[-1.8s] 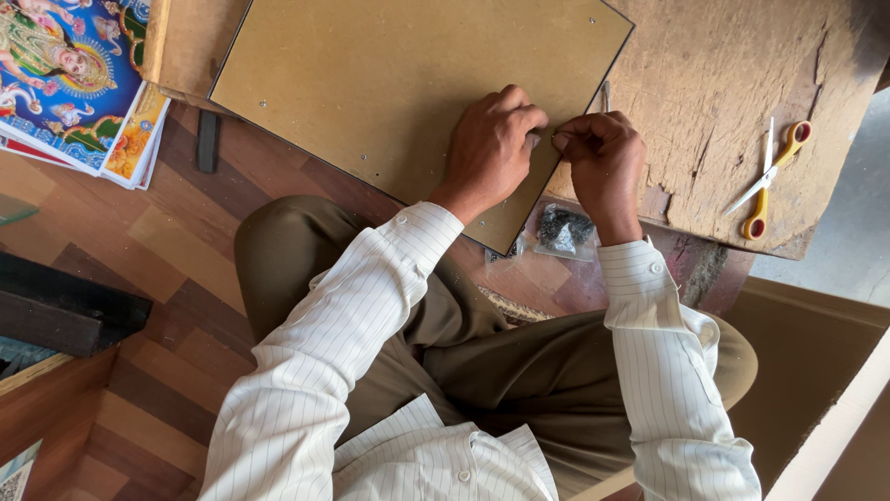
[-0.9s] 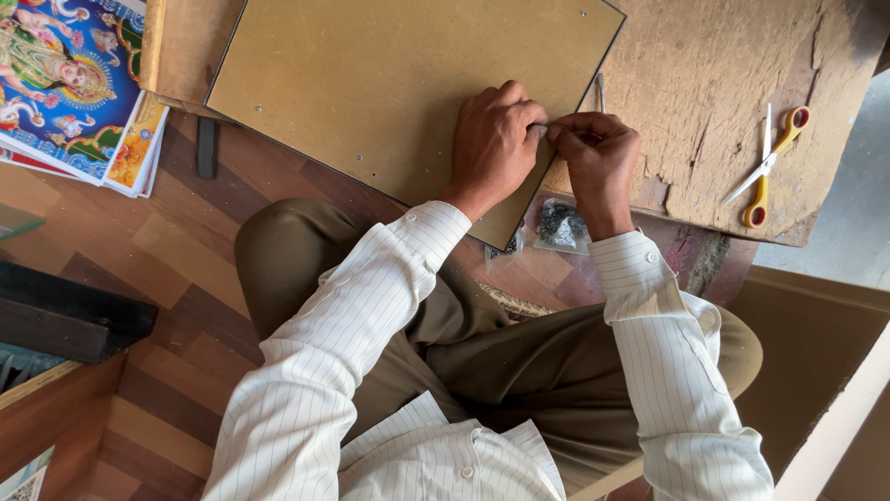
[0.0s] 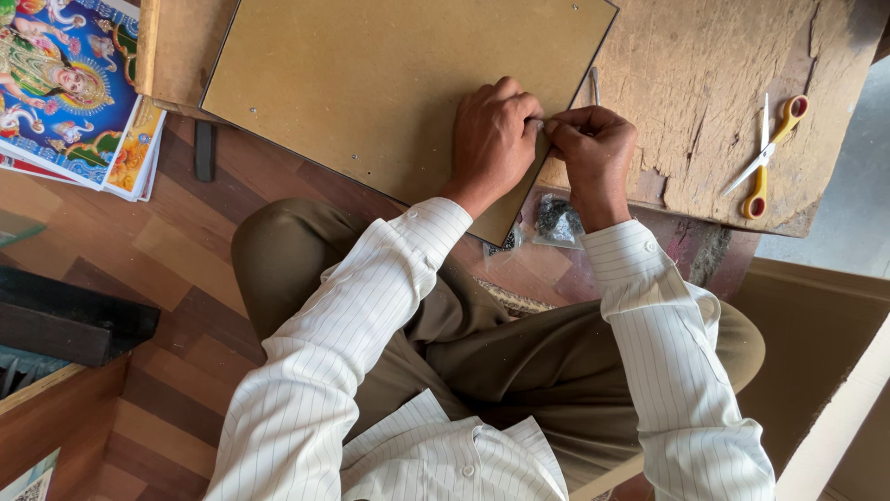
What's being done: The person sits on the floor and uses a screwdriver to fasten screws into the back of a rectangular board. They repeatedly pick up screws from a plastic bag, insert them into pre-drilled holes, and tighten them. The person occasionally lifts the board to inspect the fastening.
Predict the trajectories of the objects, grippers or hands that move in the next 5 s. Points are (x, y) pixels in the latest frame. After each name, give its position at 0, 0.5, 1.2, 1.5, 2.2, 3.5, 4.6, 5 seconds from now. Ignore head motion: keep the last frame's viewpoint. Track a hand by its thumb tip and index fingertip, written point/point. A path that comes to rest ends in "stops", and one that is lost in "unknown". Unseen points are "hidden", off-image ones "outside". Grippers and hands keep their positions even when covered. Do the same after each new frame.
black-handled screwdriver: (595, 88) (595, 88) (668, 127) (601, 131) (594, 117) (591, 116) (609, 110) (603, 106)
right hand: (554, 123)/(555, 122) (552, 124)/(552, 122) (667, 128)/(686, 122) (628, 122)/(664, 97) (610, 117)/(644, 72) (589, 107)/(626, 67) (609, 96)/(666, 59) (606, 93)/(656, 57)

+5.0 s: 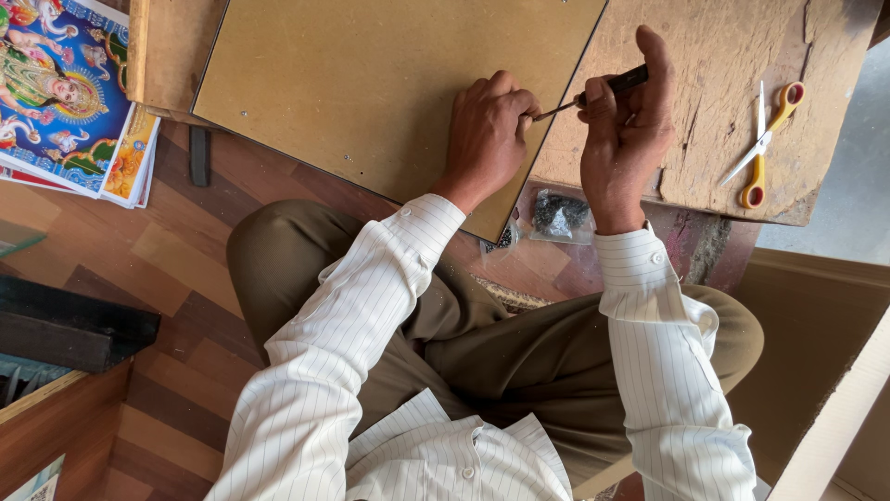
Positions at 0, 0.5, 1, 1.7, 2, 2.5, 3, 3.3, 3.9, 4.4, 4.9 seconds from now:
black-handled screwdriver: (592, 95) (606, 121) (589, 121) (569, 126) (569, 123) (574, 116) (602, 163) (600, 140) (579, 156) (577, 155) (572, 152)
right hand: (595, 81)/(643, 42) (622, 99)/(633, 64) (562, 117)/(559, 113) (547, 125)/(543, 122) (539, 122)/(542, 121) (542, 119)/(544, 117) (620, 122)/(615, 109) (595, 134)/(609, 135) (589, 163)/(585, 147) (575, 159)/(579, 148) (569, 154)/(572, 144)

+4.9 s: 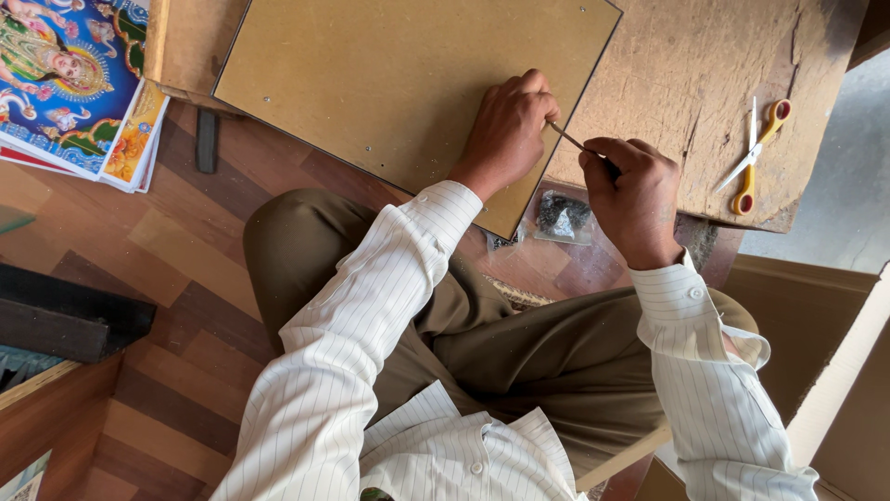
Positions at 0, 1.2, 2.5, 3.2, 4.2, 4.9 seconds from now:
black-handled screwdriver: (590, 153) (570, 143) (559, 170) (595, 132) (545, 98) (597, 114)
left hand: (531, 118)/(547, 124) (529, 118)/(549, 125) (537, 112)/(546, 119) (528, 110)/(541, 107) (531, 101)/(541, 88) (538, 103)/(542, 95)
right hand: (586, 155)/(589, 146) (587, 149)/(583, 150) (581, 152)/(565, 149) (583, 145)/(590, 142) (559, 112)/(563, 110) (594, 124)/(594, 126)

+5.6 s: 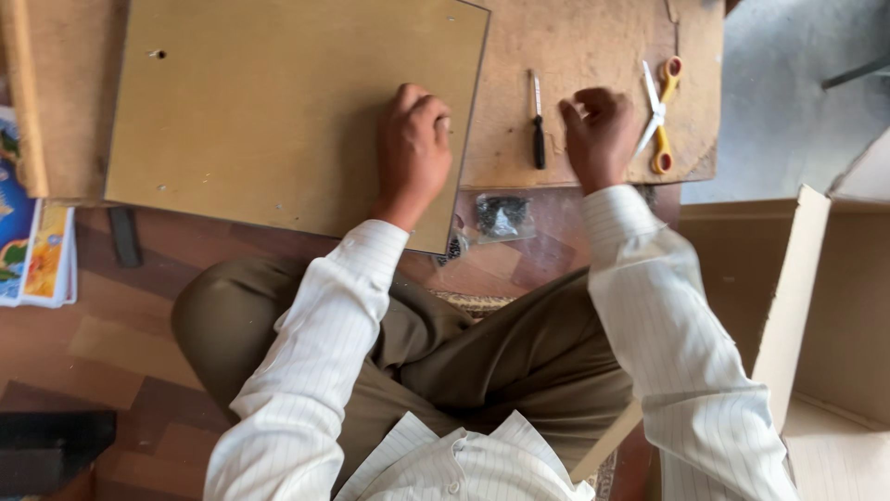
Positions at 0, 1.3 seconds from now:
yellow-handled scissors: (659, 114) (526, 123)
right hand: (569, 110)/(583, 103) (511, 127)/(507, 115)

